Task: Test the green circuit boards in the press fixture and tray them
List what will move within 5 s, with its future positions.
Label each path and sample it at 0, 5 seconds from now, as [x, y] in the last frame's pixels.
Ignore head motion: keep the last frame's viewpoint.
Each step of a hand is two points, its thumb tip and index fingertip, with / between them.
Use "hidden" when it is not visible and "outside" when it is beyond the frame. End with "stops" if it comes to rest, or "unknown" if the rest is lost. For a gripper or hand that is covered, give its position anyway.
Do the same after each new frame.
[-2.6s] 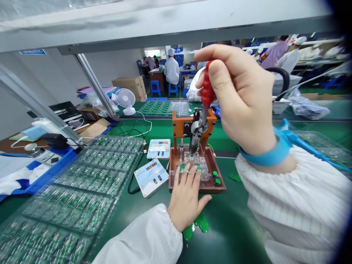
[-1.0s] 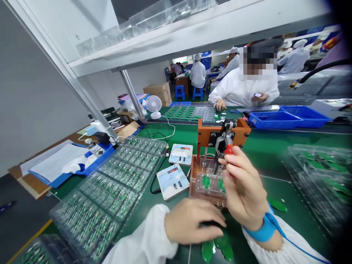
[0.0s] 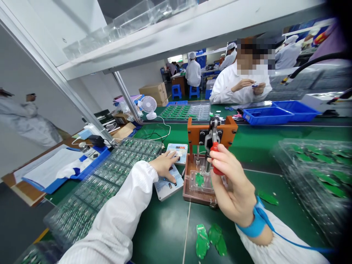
red-handled press lever: [216, 158] [218, 166]

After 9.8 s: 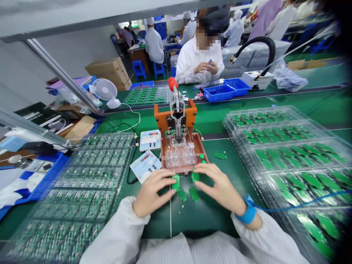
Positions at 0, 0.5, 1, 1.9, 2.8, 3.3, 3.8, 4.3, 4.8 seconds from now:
red-handled press lever: [173, 84] [173, 84] [173, 84] [173, 107] [182, 140] stops
green circuit board: [175, 183] [175, 159] stops
green circuit board: [195, 176] [188, 157] stops
left hand: [174, 188]/[177, 182] [174, 164]/[175, 159] [174, 163]/[175, 160] [192, 190]/[197, 188] [192, 196]/[194, 195] [153, 168]/[155, 145] [153, 168]/[156, 145] [149, 173]/[151, 146] [151, 173]/[153, 147]
right hand: [196, 181]/[193, 173] [187, 162]/[185, 157] [190, 158]/[187, 156] [180, 107]/[158, 74] [179, 158]/[176, 148] stops

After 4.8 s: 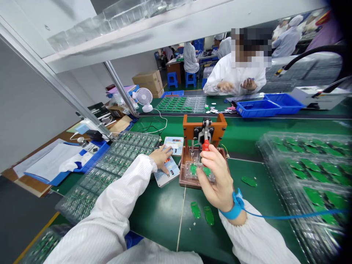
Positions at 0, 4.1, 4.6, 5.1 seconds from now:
red-handled press lever: [206, 151] [208, 155] [216, 109] [206, 98]
right hand: [200, 169]/[199, 159] [203, 167]/[199, 159] [214, 103]/[204, 87] [235, 119]/[235, 108]

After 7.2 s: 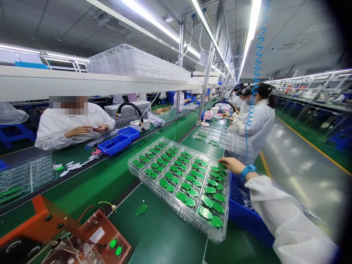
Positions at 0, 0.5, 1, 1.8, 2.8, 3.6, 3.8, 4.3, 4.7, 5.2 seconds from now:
right hand: [218, 164]/[218, 162] [213, 159]/[214, 157] outside outside [85, 236]/[82, 231] unknown

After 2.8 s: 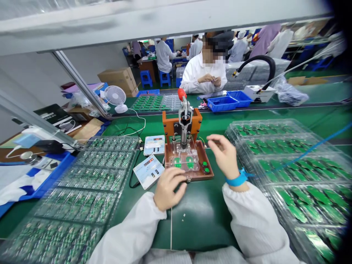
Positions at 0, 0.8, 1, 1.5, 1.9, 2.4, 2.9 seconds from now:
red-handled press lever: [182, 95] [188, 134] [187, 140] stops
left hand: [185, 182]/[188, 179] [194, 195]/[201, 190] [195, 196]/[201, 191] [191, 202]/[193, 197] [156, 173]/[158, 150] [158, 175]/[160, 151] [154, 177]/[154, 151]
right hand: [208, 142]/[205, 139] [189, 142]/[175, 116] [189, 156]/[176, 145] [187, 161]/[180, 152] stops

